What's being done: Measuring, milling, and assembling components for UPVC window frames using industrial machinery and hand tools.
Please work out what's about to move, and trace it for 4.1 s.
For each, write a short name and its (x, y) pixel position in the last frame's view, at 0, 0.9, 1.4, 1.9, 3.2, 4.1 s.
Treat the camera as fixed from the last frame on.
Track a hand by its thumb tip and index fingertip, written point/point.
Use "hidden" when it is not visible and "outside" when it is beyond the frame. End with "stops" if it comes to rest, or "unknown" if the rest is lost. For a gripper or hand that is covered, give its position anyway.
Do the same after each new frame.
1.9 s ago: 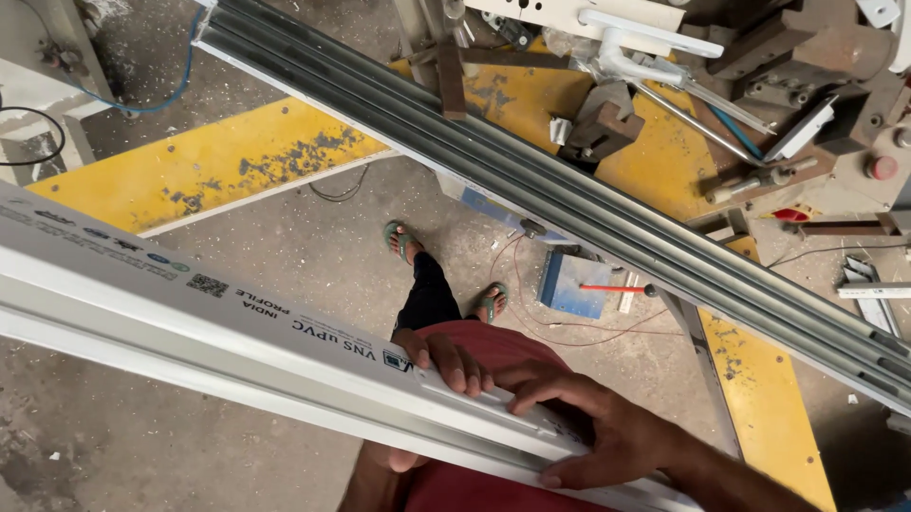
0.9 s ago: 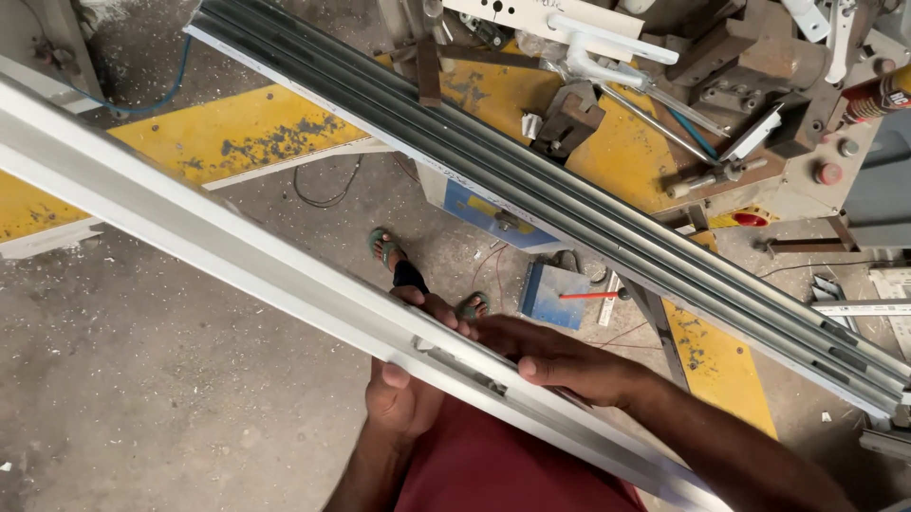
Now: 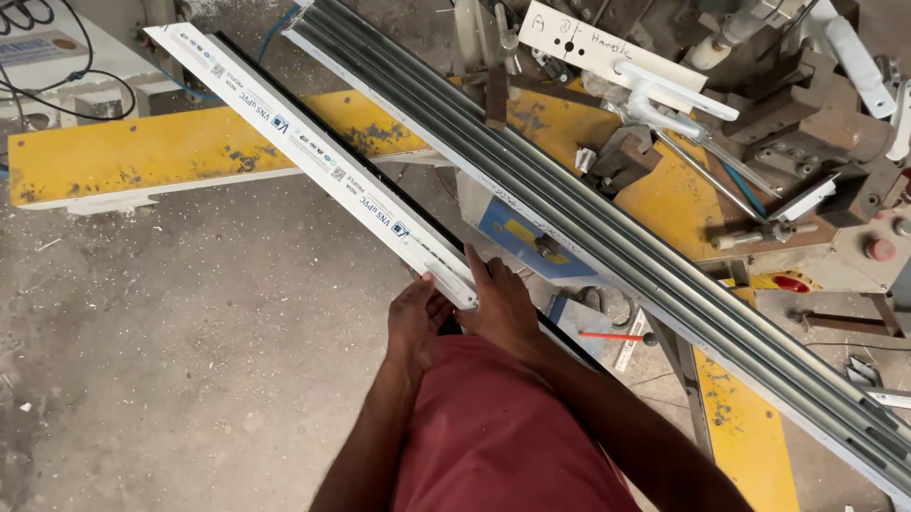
white uPVC profile with milled slot: (453, 277) (447, 265) (446, 269) (447, 265) (435, 238) (410, 318)
small white window latch: (448, 282) (450, 277) (446, 278) (442, 270) (391, 288) (367, 343)
left hand: (427, 275)/(442, 274) (453, 279)/(450, 270) (465, 301)/(449, 267) (449, 293)/(405, 242) (417, 267)/(411, 253) (399, 330)/(388, 306)
right hand: (461, 314)/(472, 240) (459, 311)/(473, 239) (458, 312)/(474, 239) (452, 309)/(474, 239) (461, 292)/(455, 217) (435, 373)/(438, 298)

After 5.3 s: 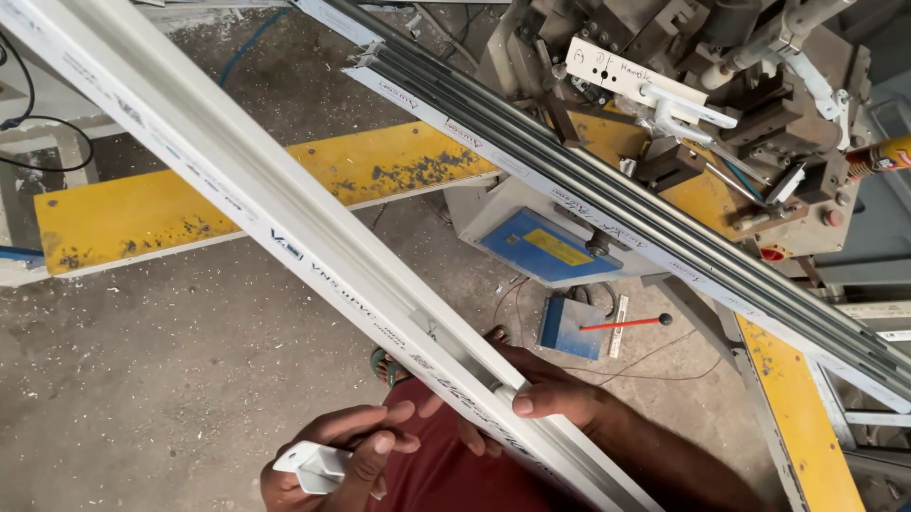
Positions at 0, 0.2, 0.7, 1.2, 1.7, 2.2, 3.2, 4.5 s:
white uPVC profile with milled slot: (455, 367) (426, 383) (398, 378) (384, 387) (384, 366) (378, 371) (347, 349) (639, 222)
small white window latch: (319, 466) (324, 460) (306, 426) (281, 390) (323, 397) (317, 395) (373, 416) (613, 148)
left hand: (380, 429)/(381, 414) (384, 429)/(385, 405) (357, 395)/(353, 367) (336, 360)/(330, 350) (363, 371)/(364, 355) (358, 375)/(359, 357) (385, 397)/(376, 374) (624, 138)/(615, 119)
right hand: (524, 401)/(441, 382) (478, 450)/(429, 347) (430, 454)/(431, 349) (418, 456)/(411, 355) (418, 441)/(413, 335) (428, 454)/(431, 341) (465, 423)/(442, 363) (700, 311)/(676, 242)

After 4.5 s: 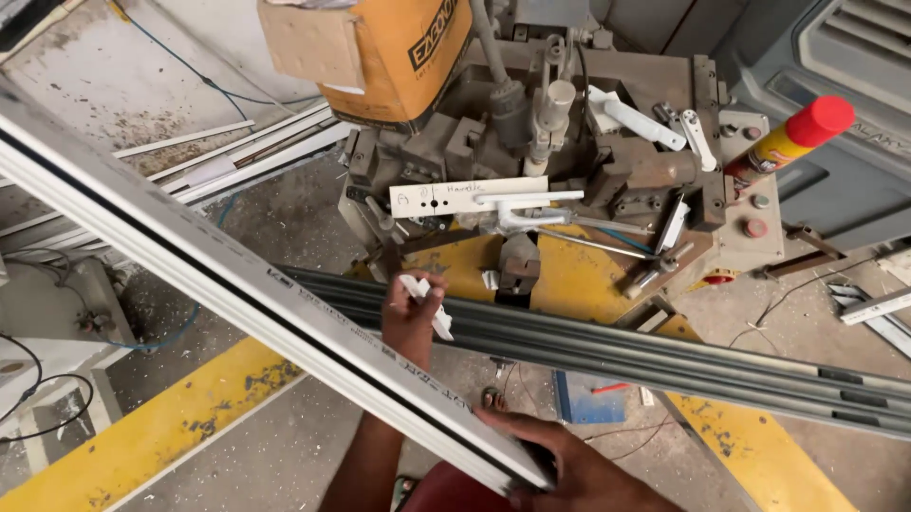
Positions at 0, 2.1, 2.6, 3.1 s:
white uPVC profile with milled slot: (427, 412) outside outside hidden
left hand: (434, 293)/(423, 276) outside outside unknown

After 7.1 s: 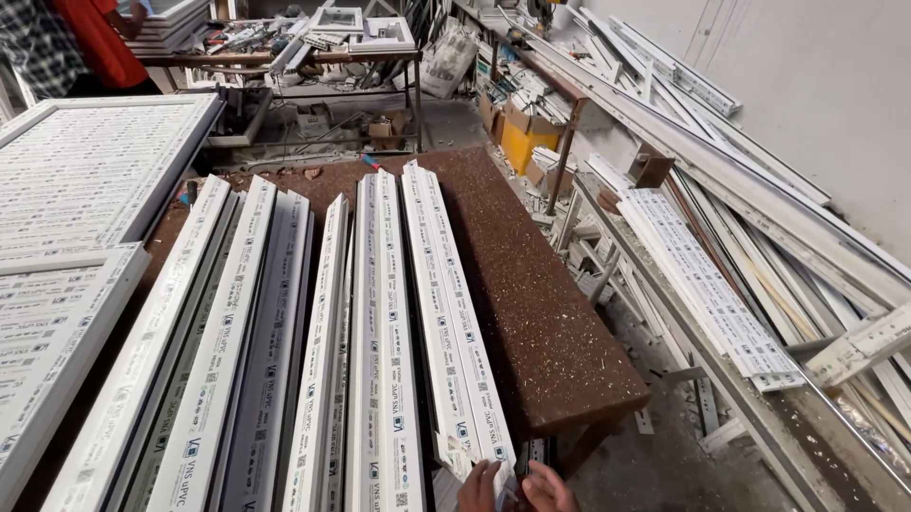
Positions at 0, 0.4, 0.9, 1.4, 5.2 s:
white uPVC profile with black gasket: (464, 320) (461, 322) (494, 419) outside outside

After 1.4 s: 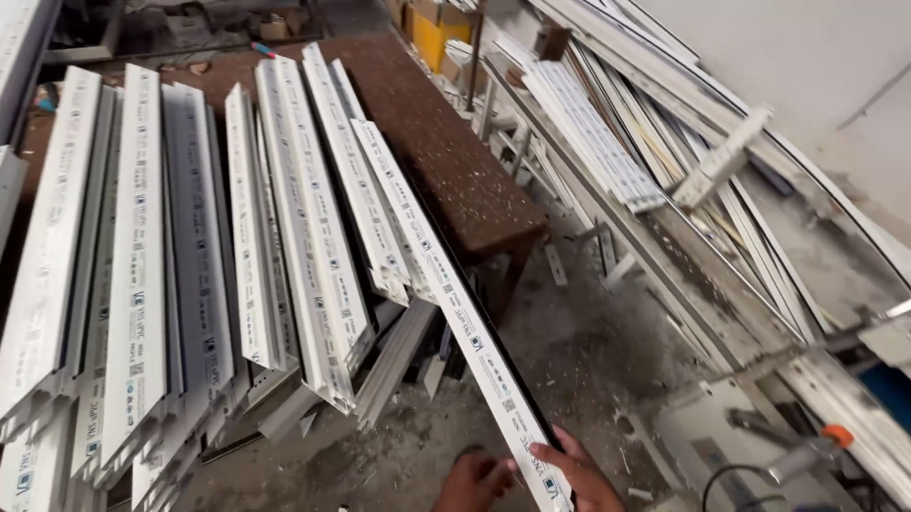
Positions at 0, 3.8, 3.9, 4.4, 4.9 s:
white uPVC profile with black gasket: (463, 320) outside outside outside outside
left hand: (503, 470)/(498, 482) (779, 375)/(818, 367) (802, 390)/(849, 381) (881, 492)/outside outside
right hand: (537, 445)/(529, 435) outside outside outside outside

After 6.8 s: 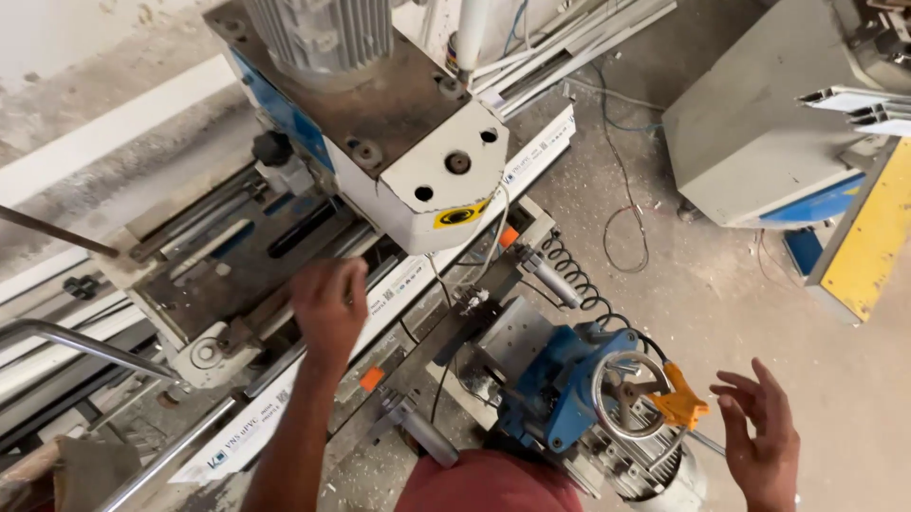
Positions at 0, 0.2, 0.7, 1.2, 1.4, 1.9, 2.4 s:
white uPVC profile with black gasket: (399, 284) (404, 289) (421, 271) (422, 262) (419, 262) (418, 265) (414, 274)
left hand: (361, 266)/(350, 253) (401, 315)/(392, 297) (404, 299)/(397, 279) (415, 288)/(395, 259) (414, 285)/(400, 264) (415, 287)/(399, 262) (413, 292)/(395, 261)
right hand: (725, 403)/(752, 367) (721, 367)/(750, 329) (611, 263)/(614, 236) (518, 182)/(517, 185) (515, 184)/(523, 184) (526, 184)/(522, 183) (560, 245)/(556, 247)

